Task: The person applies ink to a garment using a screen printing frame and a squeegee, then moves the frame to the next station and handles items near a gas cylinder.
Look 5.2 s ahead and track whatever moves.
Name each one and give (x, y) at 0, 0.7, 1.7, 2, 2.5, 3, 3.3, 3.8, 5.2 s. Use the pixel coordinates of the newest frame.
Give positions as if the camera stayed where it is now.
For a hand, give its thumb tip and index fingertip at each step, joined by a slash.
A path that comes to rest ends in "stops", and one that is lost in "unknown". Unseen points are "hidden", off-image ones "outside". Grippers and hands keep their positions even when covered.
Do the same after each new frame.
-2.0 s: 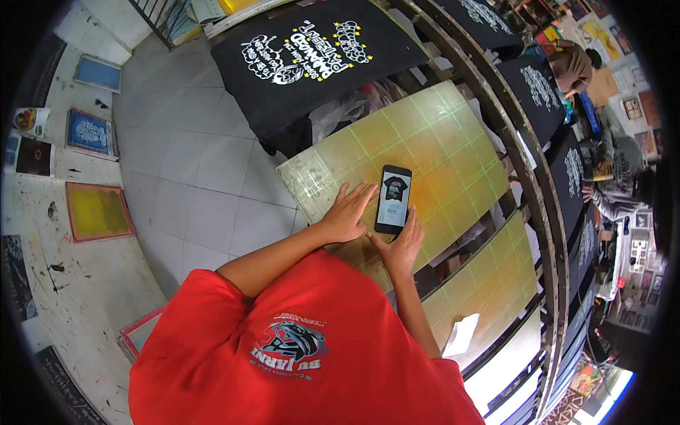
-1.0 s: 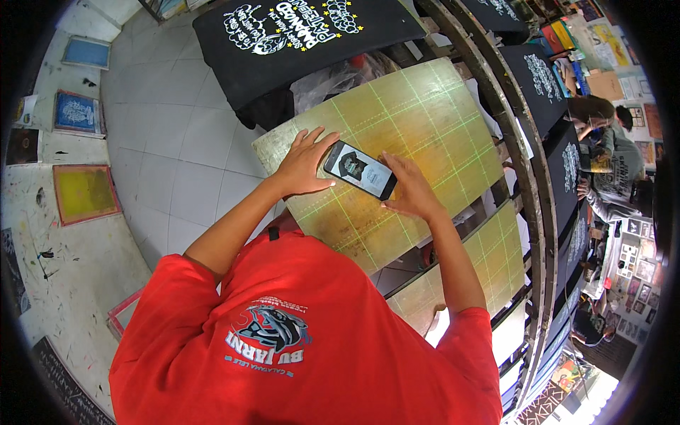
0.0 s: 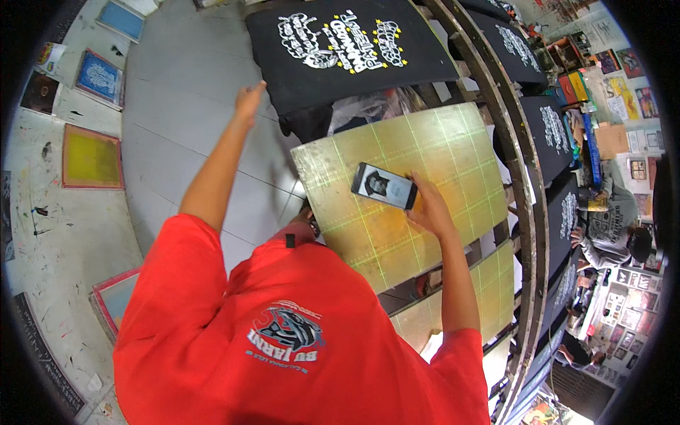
left hand: (261, 82)/(252, 86) (260, 76)/(269, 80) (265, 95)/(258, 90) (278, 167)/(275, 168) (267, 206)/(266, 196) (302, 331)/(306, 323) (319, 401)/(322, 396) outside outside
right hand: (409, 211)/(415, 172) (412, 200)/(409, 163) (387, 279)/(419, 257) (357, 299)/(388, 290) (247, 336)/(259, 339) (224, 366)/(225, 366) (273, 408)/(275, 407) (255, 406)/(248, 401) outside

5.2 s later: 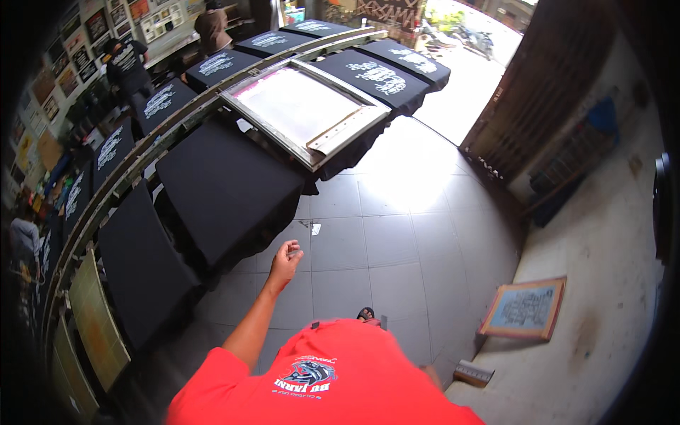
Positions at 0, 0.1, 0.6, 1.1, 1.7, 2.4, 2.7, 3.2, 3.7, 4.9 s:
metal screen printing frame with white ink: (301, 108) (301, 108) (301, 108) (309, 107) (274, 131) (308, 126) (319, 119) (315, 118) stops
metal-handled squeegee: (343, 131) (343, 131) (343, 131) (343, 131) (343, 131) (343, 131) (343, 131) (343, 131) (343, 131) (357, 139)
left hand: (301, 254)/(297, 243) (299, 233)/(293, 223) (300, 170)/(284, 172) (281, 169)/(282, 182) (234, 267)/(233, 285) (280, 213)/(282, 225) (295, 185)/(298, 198) (294, 180)/(295, 193) (295, 182)/(297, 195) (302, 179)/(297, 185)
right hand: (413, 367)/(418, 365) (437, 313)/(441, 310) (396, 113)/(395, 113) (369, 107)/(367, 114) (359, 124)/(353, 127) (384, 122)/(381, 127) (394, 116)/(393, 124) (386, 110)/(384, 119) (385, 110)/(385, 120) (390, 122)/(380, 117)

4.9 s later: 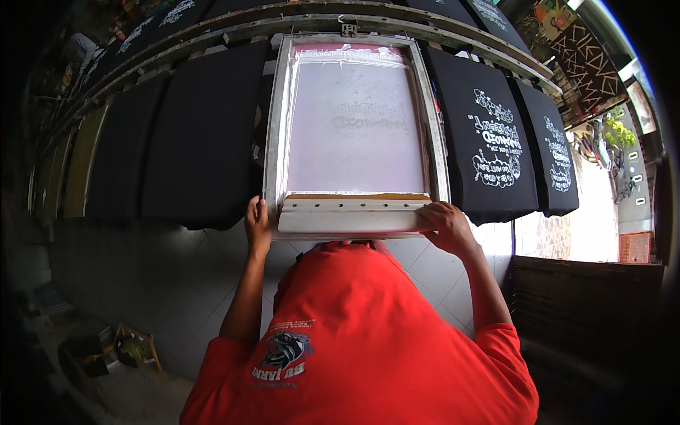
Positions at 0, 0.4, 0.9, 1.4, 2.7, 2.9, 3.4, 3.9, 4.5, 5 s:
metal-handled squeegee: (356, 215) (356, 215) (358, 144) (350, 62) (355, 218) (353, 222) (351, 131) (350, 66) (355, 238) (355, 155)
left hand: (261, 201)/(262, 197) (261, 207)/(251, 198) (296, 128)/(298, 117) (308, 56)/(308, 48) (287, 217)/(296, 199) (287, 214)/(297, 201) (291, 122)/(302, 107) (301, 66)/(301, 58) (288, 236)/(296, 220) (291, 143)/(301, 131)
right hand: (426, 230)/(421, 212) (429, 214)/(424, 197) (429, 136)/(428, 127) (401, 61)/(400, 53) (425, 214)/(423, 203) (420, 214)/(418, 200) (408, 116)/(407, 109) (404, 69)/(405, 60) (424, 230)/(421, 219) (415, 140)/(412, 131)

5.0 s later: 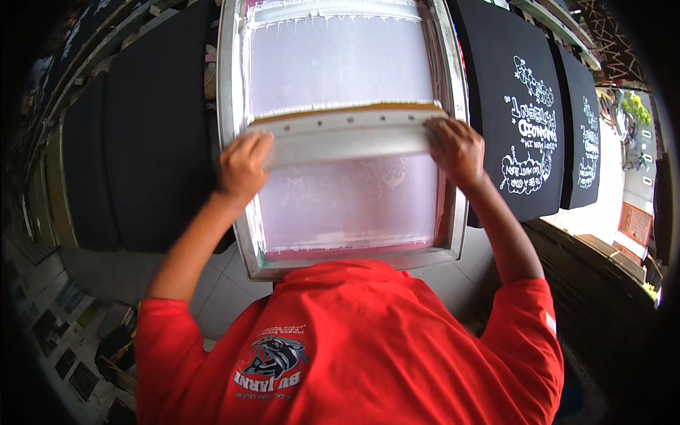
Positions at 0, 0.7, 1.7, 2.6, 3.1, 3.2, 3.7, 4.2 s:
metal-handled squeegee: (350, 136) outside (352, 224) (351, 163) outside outside (354, 256) (352, 270)
left hand: (257, 152)/(268, 135) outside (273, 233)/(274, 216) (261, 182)/(271, 162) (267, 19)/(265, 6) (266, 14)/(264, 1) (271, 263)/(275, 249) (273, 278)/(282, 266)
right hand: (435, 137)/(431, 126) outside (432, 218)/(437, 211) (434, 172)/(432, 155) (418, 16)/(422, 3) (427, 13)/outside (439, 248)/(439, 240) (429, 268)/(427, 258)

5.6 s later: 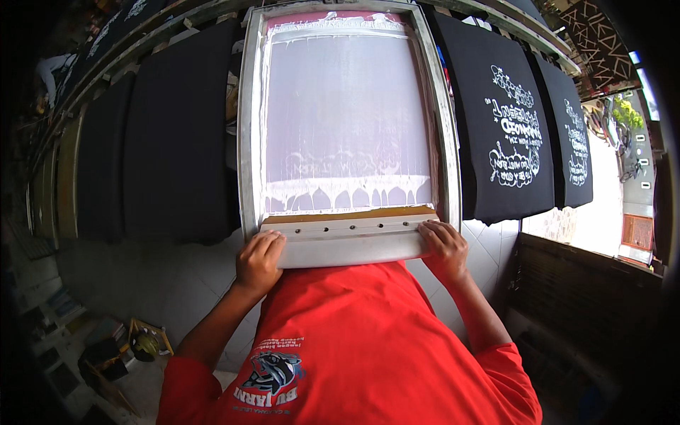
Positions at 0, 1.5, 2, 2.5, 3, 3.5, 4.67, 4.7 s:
metal screen printing frame with white ink: (346, 125) (346, 125) (346, 125) (346, 125) (348, 121) (319, 126) (172, 147) (172, 146)
metal-handled squeegee: (351, 240) (353, 67) (356, 222) (168, 248) stops
left hand: (271, 252)/(282, 237) (273, 75)/(274, 62) (285, 252)/(289, 236) (285, 256)/(259, 230) (249, 213)/(249, 215) (220, 229)/(221, 233) (126, 222)/(132, 225) (126, 222)/(132, 225)
right hand: (427, 238)/(424, 227) (434, 78)/(436, 66) (430, 237)/(431, 224) (435, 246)/(452, 221) (457, 203)/(449, 212) (451, 220)/(438, 225) (254, 222)/(260, 228) (255, 222)/(260, 229)

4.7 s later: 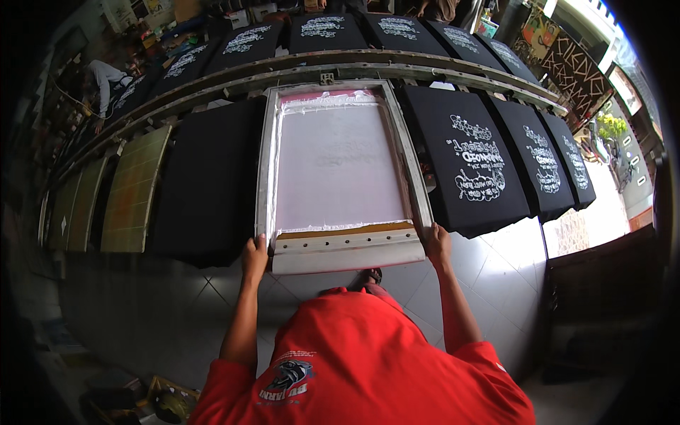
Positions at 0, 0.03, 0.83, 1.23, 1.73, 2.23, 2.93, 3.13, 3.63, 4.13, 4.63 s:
metal-handled squeegee: (346, 249) (346, 249) (346, 249) (346, 249) (346, 249) (346, 249) (346, 249) (346, 249) (351, 243) (350, 225) (344, 126)
left hand: (262, 234)/(258, 242) (263, 233)/(259, 242) (268, 233)/(265, 244) (255, 235)/(255, 238) (239, 247)/(235, 249) (267, 243)/(265, 243) (264, 242)/(271, 240) (261, 240)/(269, 239) (264, 240)/(269, 240) (298, 231)/(289, 209) (295, 133)/(295, 125)
right hand: (434, 222)/(428, 232) (434, 222)/(428, 233) (438, 222)/(432, 230) (430, 224)/(424, 235) (424, 234)/(420, 233) (440, 227)/(431, 234) (428, 253)/(438, 237) (408, 270)/(412, 249) (414, 251)/(413, 235) (413, 228)/(409, 213) (400, 128)/(399, 122)

